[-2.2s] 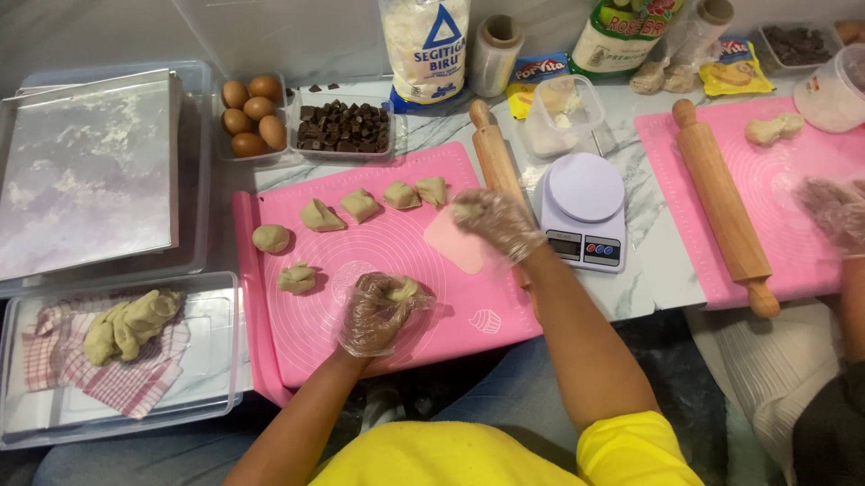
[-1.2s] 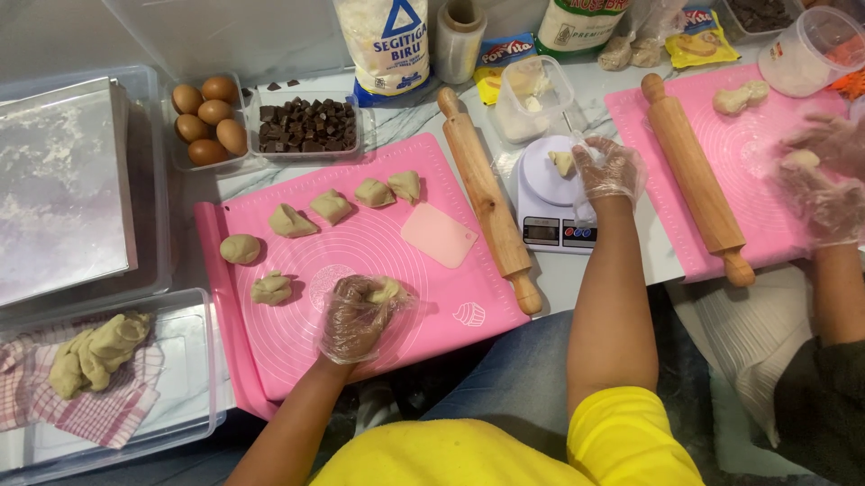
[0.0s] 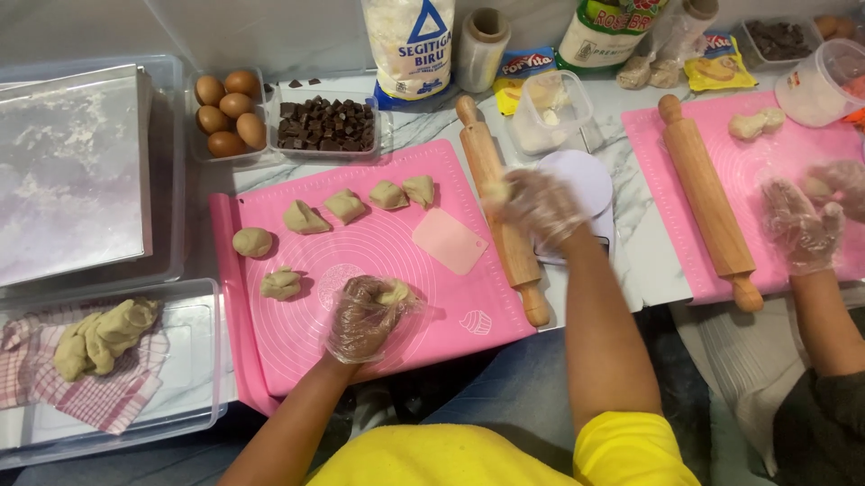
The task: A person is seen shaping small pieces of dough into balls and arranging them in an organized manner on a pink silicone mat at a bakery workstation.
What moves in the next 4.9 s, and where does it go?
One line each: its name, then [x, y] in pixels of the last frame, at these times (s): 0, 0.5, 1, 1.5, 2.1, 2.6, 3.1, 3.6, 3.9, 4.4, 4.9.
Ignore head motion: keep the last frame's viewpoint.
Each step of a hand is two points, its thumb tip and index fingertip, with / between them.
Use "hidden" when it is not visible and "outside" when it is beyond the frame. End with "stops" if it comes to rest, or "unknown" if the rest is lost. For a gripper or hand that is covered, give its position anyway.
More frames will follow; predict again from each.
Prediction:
small dough portion: [495, 193] [434, 264] stops
pink plastic dough scraper: [449, 240] [449, 240] [432, 243] [437, 249] [403, 261] [396, 265] [390, 262] [395, 256] [395, 265] [404, 262] [465, 222]
left hand: [400, 298]/[385, 287] [408, 301]/[395, 288] [400, 302]/[390, 288] [400, 303]/[390, 291] [394, 302]/[385, 288] [382, 305]/[390, 290] [389, 303]/[390, 291] [391, 308]/[387, 309] stops
right hand: [506, 213]/[510, 200] [421, 279]/[408, 235] [428, 269]/[424, 218] [428, 267]/[427, 196] [412, 275]/[399, 251] [406, 276]/[392, 249] [367, 302]/[387, 248] [393, 267]/[396, 237] [393, 276]/[396, 249] [393, 273]/[408, 236] [457, 213]/[463, 205]

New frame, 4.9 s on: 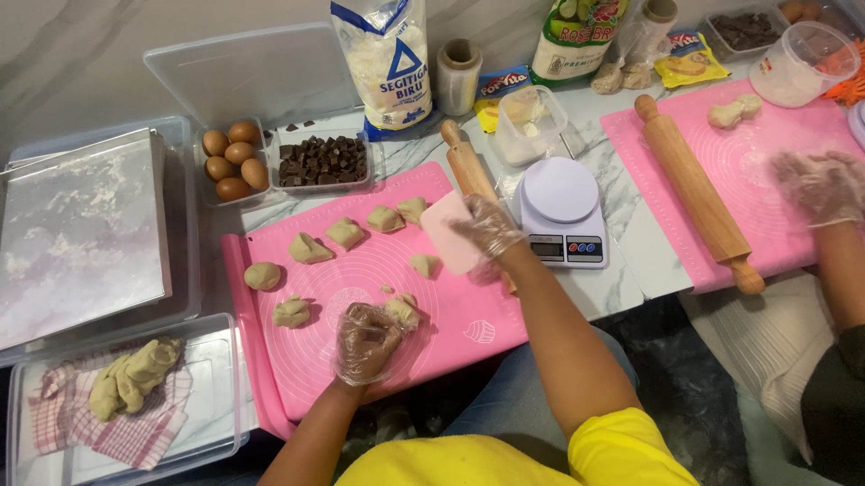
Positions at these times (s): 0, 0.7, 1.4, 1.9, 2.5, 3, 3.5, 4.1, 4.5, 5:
pink plastic dough scraper: [453, 231] [428, 271] [437, 276] [410, 295] [386, 294] [431, 275] [473, 257] [464, 260] stops
tiny dough scrap: [408, 298] [408, 298] [408, 298] [408, 298] [408, 298] [408, 298] [408, 298] [403, 289] [399, 284] [399, 283]
right hand: [447, 225]/[454, 216] [420, 256]/[412, 254] [429, 281]/[419, 227] [390, 291]/[380, 267] [372, 316]/[374, 284] [382, 305]/[373, 275] [452, 251]/[456, 218] [403, 307]/[384, 290] [387, 309]/[381, 305] [392, 290]/[394, 300]

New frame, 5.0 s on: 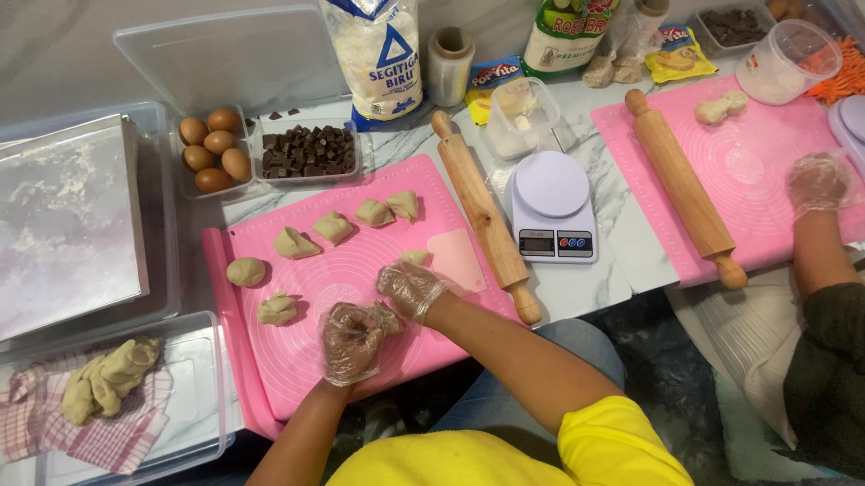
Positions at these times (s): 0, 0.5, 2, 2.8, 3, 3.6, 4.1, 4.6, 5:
small dough portion: [415, 257] [415, 257] [409, 262] [476, 200] [495, 206] [443, 234] [411, 251] [402, 248] [546, 182]
right hand: [380, 286]/[383, 296] [392, 292]/[391, 291] [396, 269]/[404, 252] [481, 194]/[471, 173] [506, 160]/[494, 186] [412, 256]/[406, 244] [440, 267]/[441, 235] [401, 261]/[393, 248] [538, 187]/[529, 169]

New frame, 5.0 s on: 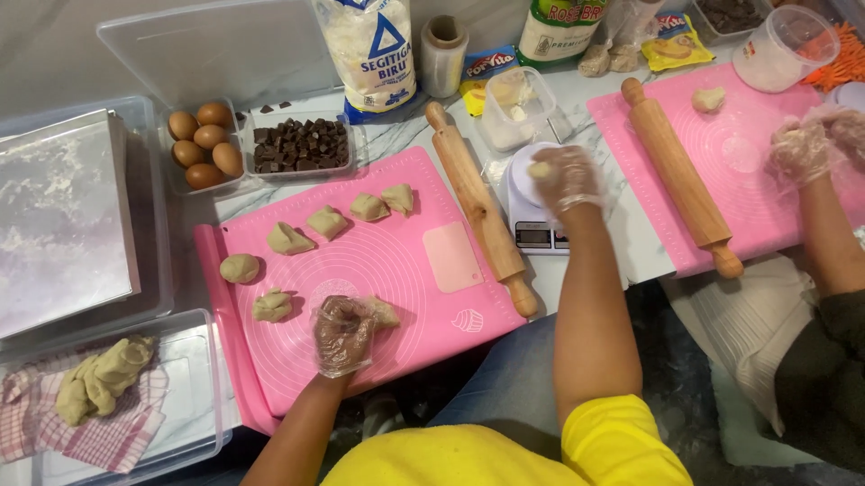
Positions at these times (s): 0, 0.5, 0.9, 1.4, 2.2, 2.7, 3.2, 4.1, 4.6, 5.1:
small dough portion: [541, 171] [556, 176] [556, 176] [556, 176] [554, 175] [511, 204] [457, 239] stops
pink plastic dough scraper: [451, 257] [451, 257] [446, 259] [438, 263] [425, 274] stops
right hand: [533, 176]/[524, 159] [457, 240]/[463, 222] [450, 283]/[418, 236] [423, 280]/[412, 240] [541, 181]/[549, 165] [431, 261]/[423, 256] [503, 218]/[510, 201] [574, 225]/[578, 220] [573, 221]/[581, 216] [452, 232]/[453, 228]

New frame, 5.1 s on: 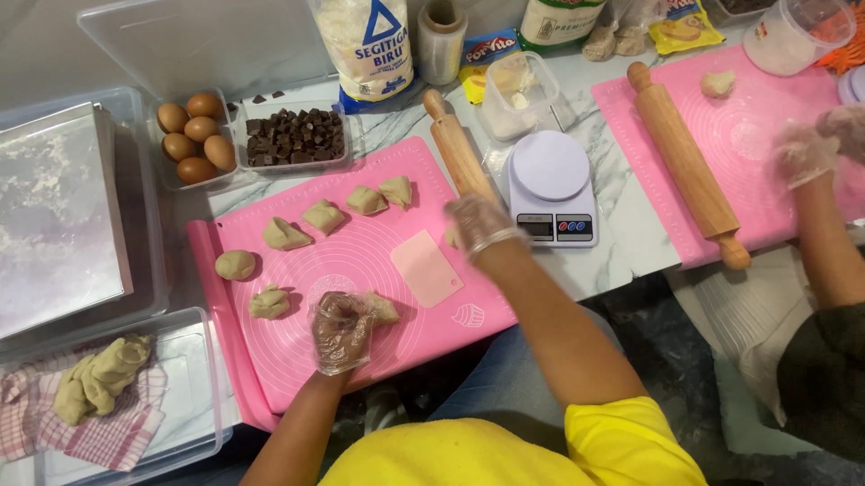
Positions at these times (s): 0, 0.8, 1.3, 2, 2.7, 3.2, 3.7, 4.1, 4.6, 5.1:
lump of dough: [383, 309] [383, 310] [382, 307] [384, 289] [377, 293] [379, 290] [381, 287] [384, 293] stops
pink plastic dough scraper: [424, 269] [410, 265] [404, 264] [408, 253] [379, 276] [369, 268] [386, 272] [414, 240] [409, 280] [417, 288]
left hand: [374, 310]/[359, 308] [389, 313]/[382, 300] [377, 320]/[373, 310] [377, 300]/[363, 280] [383, 299]/[372, 286] [381, 298]/[377, 287] [381, 301]/[380, 296] [389, 310]/[386, 310] stops
right hand: [451, 225]/[452, 222] [414, 302]/[410, 259] [417, 301]/[410, 259] [405, 257]/[396, 224] [357, 266]/[370, 265] [381, 287]/[349, 248] [381, 276]/[387, 264] [413, 242]/[407, 202] [411, 268]/[405, 249] [384, 261]/[389, 250]

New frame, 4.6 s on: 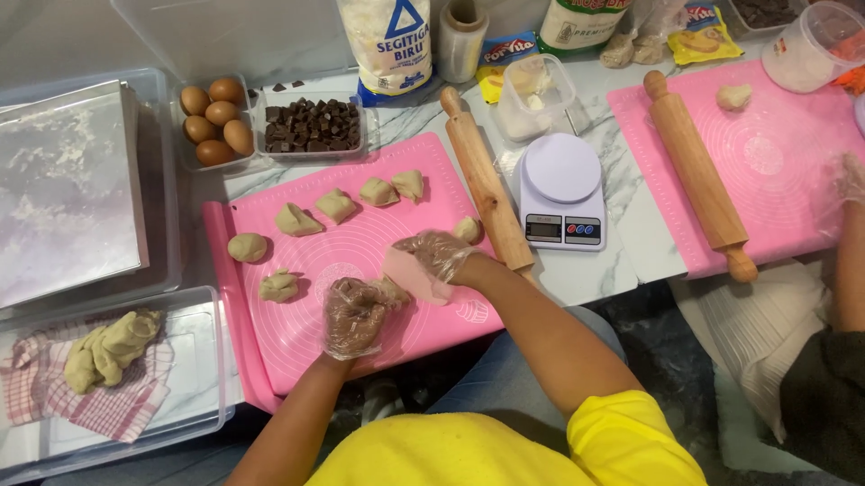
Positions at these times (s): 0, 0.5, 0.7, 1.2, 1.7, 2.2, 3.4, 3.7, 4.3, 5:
small dough portion: [466, 229] [466, 229] [466, 229] [459, 226] [492, 185] [572, 167] [580, 167] stops
pink plastic dough scraper: [415, 275] [422, 282] [422, 282] [422, 282] [422, 282] [422, 282] [422, 282] [422, 282] [416, 280] [398, 274]
right hand: [417, 263]/[412, 245] [391, 254]/[397, 244] [406, 250]/[405, 251] [450, 236]/[458, 242] [477, 186]/[479, 187] [568, 169]/[570, 158] [591, 137]/[603, 129] [421, 288]/[419, 245] [413, 303]/[400, 224] [398, 283]/[381, 269]

